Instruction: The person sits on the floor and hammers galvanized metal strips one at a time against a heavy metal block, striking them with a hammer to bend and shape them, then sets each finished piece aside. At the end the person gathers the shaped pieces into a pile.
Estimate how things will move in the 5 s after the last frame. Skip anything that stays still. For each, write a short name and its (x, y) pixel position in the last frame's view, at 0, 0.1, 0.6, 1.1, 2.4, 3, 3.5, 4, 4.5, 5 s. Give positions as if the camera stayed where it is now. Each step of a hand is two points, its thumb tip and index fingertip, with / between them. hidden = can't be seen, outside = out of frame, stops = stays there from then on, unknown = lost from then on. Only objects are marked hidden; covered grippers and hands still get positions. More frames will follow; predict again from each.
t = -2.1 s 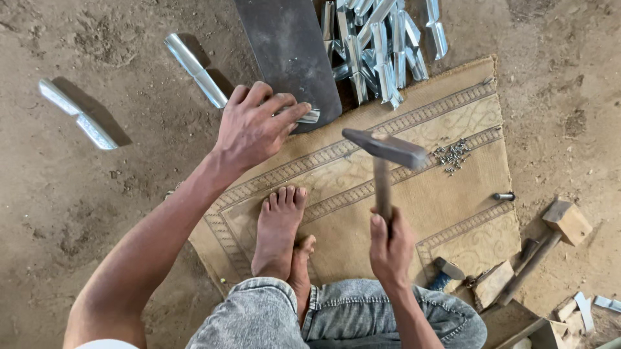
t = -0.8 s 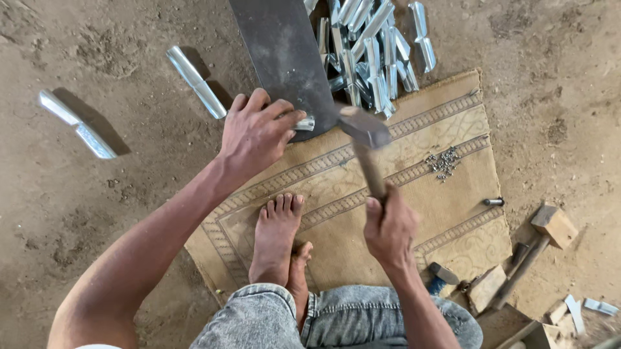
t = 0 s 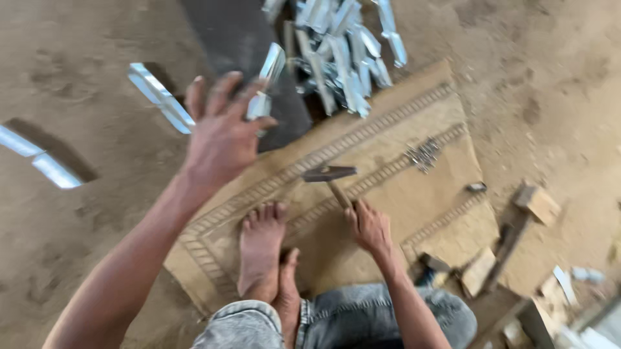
cross-peen hammer with wooden handle: (335, 188) (345, 191) (345, 191) (345, 191) (442, 196) (311, 185) (311, 185) (311, 185) (334, 171) (312, 153)
galvanized metal strip: (266, 81) (278, 97) (236, 106) (240, 104) (249, 131) (313, 53) hidden hidden hidden hidden
galvanized metal strip: (37, 157) (37, 157) (37, 157) (37, 157) (37, 157) (37, 157) outside (186, 108) (244, 129) (248, 131)
left hand: (252, 135)/(272, 123) (265, 130)/(270, 108) (230, 120)/(228, 97) (247, 129)/(238, 101) (255, 143)/(262, 125) (283, 78)/(270, 28) (25, 141)/(17, 150) (190, 122)/(184, 96) (253, 140)/(253, 121) (253, 140)/(256, 122)
right hand: (349, 211)/(354, 210) (388, 190)/(386, 188) (403, 156)/(406, 155) (293, 138)/(298, 127) (369, 237)/(378, 226) (364, 182)/(365, 180) (421, 163)/(421, 160) (294, 142)/(290, 139) (351, 210)/(356, 208) (341, 214)/(343, 216)

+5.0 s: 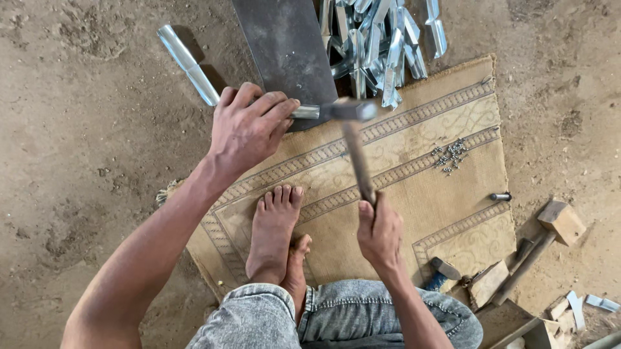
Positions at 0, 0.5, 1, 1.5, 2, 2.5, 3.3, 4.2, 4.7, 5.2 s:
cross-peen hammer with wooden handle: (353, 141) (366, 153) (352, 156) (365, 167) (365, 167) (357, 167) (399, 169) (362, 165) (362, 165) (355, 164)
galvanized metal strip: (286, 111) (284, 112) (286, 111) (299, 86) (251, 86) (290, 112) (287, 112) hidden hidden hidden
galvanized metal strip: (189, 66) (189, 66) (189, 66) (189, 66) (189, 66) (189, 66) (189, 66) (189, 66) (186, 59) (291, 110)
left hand: (288, 121)/(294, 103) (289, 123)/(295, 105) (289, 123)/(297, 104) (294, 110)/(301, 74) (251, 107)/(244, 76) (287, 123)/(298, 107) (287, 123)/(296, 107) (201, 42)/(221, 33) (182, 65)/(172, 53) (287, 127)/(292, 105)
right hand: (366, 205)/(366, 207) (374, 210)/(379, 209) (356, 197)/(367, 192) (443, 159)/(442, 157) (375, 147)/(377, 143) (358, 192)/(373, 182) (396, 209)/(411, 204) (442, 163)/(451, 161) (440, 166)/(448, 165) (357, 164)/(371, 150)

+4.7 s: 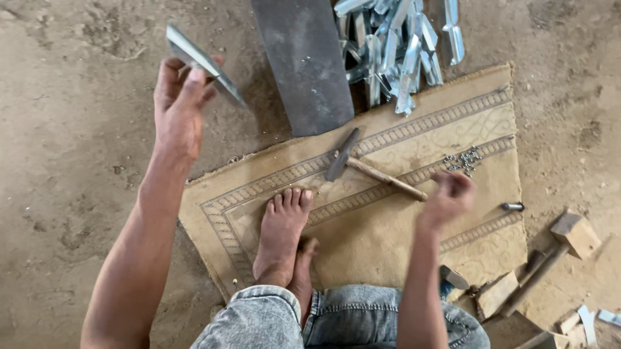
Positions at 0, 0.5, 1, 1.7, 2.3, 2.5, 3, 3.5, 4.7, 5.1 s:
cross-peen hammer with wooden handle: (369, 170) (362, 167) (411, 182) (378, 155) (371, 182) (390, 193) (390, 193) (390, 193) (365, 143) (356, 145)
galvanized metal strip: (206, 66) (304, 116) (305, 117) (298, 116) (288, 101) (327, 70) (246, 80) (303, 113) (294, 118) (295, 117)
left hand: (201, 70)/(192, 58) (297, 131)/(303, 110) (298, 128)/(305, 111) (294, 128)/(305, 110) (293, 120)/(311, 106) (297, 99)/(311, 72) (232, 84)/(236, 61) (299, 131)/(300, 105) (297, 129)/(306, 109) (296, 129)/(305, 108)
right hand: (447, 173)/(455, 172) (364, 167)/(378, 154) (400, 235)/(408, 227) (387, 191)/(403, 186) (365, 204)/(372, 206) (433, 182)/(431, 182) (464, 147)/(464, 146) (342, 151)/(356, 138) (376, 206)/(382, 204) (375, 204)/(380, 202)

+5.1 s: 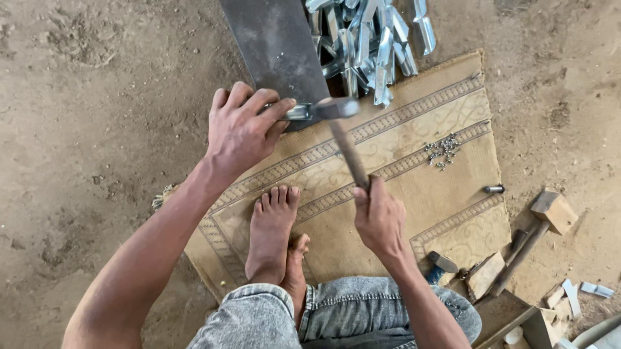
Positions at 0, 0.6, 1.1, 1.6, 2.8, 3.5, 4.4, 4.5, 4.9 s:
cross-peen hammer with wooden handle: (342, 138) (380, 173) (340, 204) (425, 223) (514, 238) stops
galvanized metal strip: (281, 111) (278, 110) (265, 136) (188, 222) (48, 253) outside hidden hidden hidden
galvanized metal strip: (423, 20) (423, 20) (423, 20) (423, 20) (423, 20) (423, 20) outside outside outside
bunch of shaped metal strips: (363, 47) (363, 47) (363, 47) (363, 47) (363, 47) (363, 47) (358, 12) (359, 16) (356, 19)
left hand: (283, 124)/(290, 104) (284, 125)/(289, 104) (257, 125)/(269, 117) (212, 221)/(215, 203) (53, 257)/(59, 225) outside outside outside outside
right hand: (363, 191)/(369, 190) (367, 193)/(370, 188) (337, 251)/(344, 250) (434, 295)/(425, 292) outside (439, 54)/(456, 36) (390, 2)/(396, 7) outside/(385, 7) outside

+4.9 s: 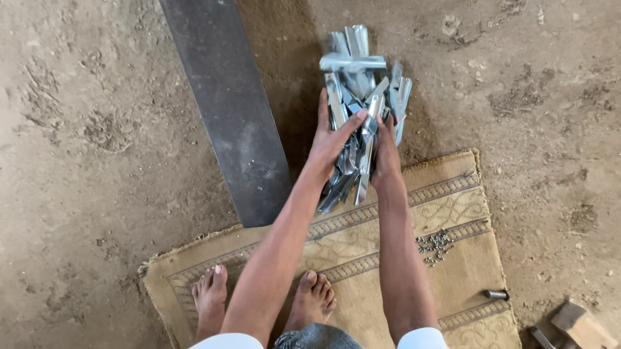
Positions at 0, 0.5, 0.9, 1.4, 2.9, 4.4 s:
bunch of shaped metal strips: (354, 126) (165, 143) (134, 168) stops
small handful of metal strips: hidden (358, 80) (358, 80) (347, 70) hidden hidden
galvanized metal strip: hidden (318, 179) (318, 179) (318, 166) hidden hidden
galvanized metal strip: hidden (285, 247) (285, 247) (285, 247) (328, 253) (313, 232)
galvanized metal strip: hidden (293, 228) (293, 228) (293, 228) (291, 265) hidden
left hand: (362, 117)/(322, 94) (174, 212)/(131, 164) (122, 197)/(89, 177) (344, 226)/(350, 180) (182, 348)/(184, 314) (36, 280)/(25, 268)
right hand: (381, 122)/(383, 114) (206, 194)/(223, 139) (323, 84)/(355, 60) (320, 86)/(355, 35) (282, 255)/(309, 228) (316, 214)/(338, 202)

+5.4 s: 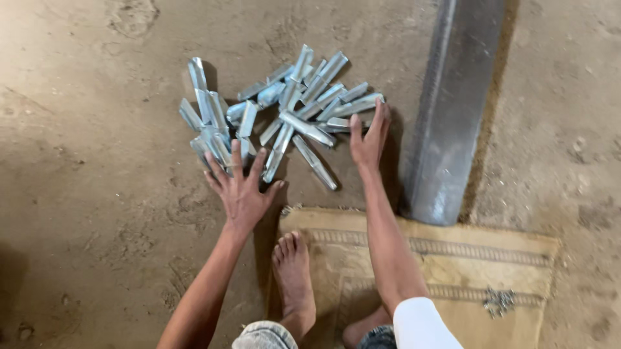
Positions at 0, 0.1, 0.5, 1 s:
bunch of shaped metal strips: (277, 116) (271, 115) (125, 116) (63, 151)
left hand: (277, 181)/(260, 150) (263, 167)/(252, 141) (179, 185)/(159, 165) (192, 186)/(166, 159)
right hand: (352, 115)/(375, 95) (330, 79)/(342, 59) (134, 127)/(127, 97) (294, 165)/(305, 149)

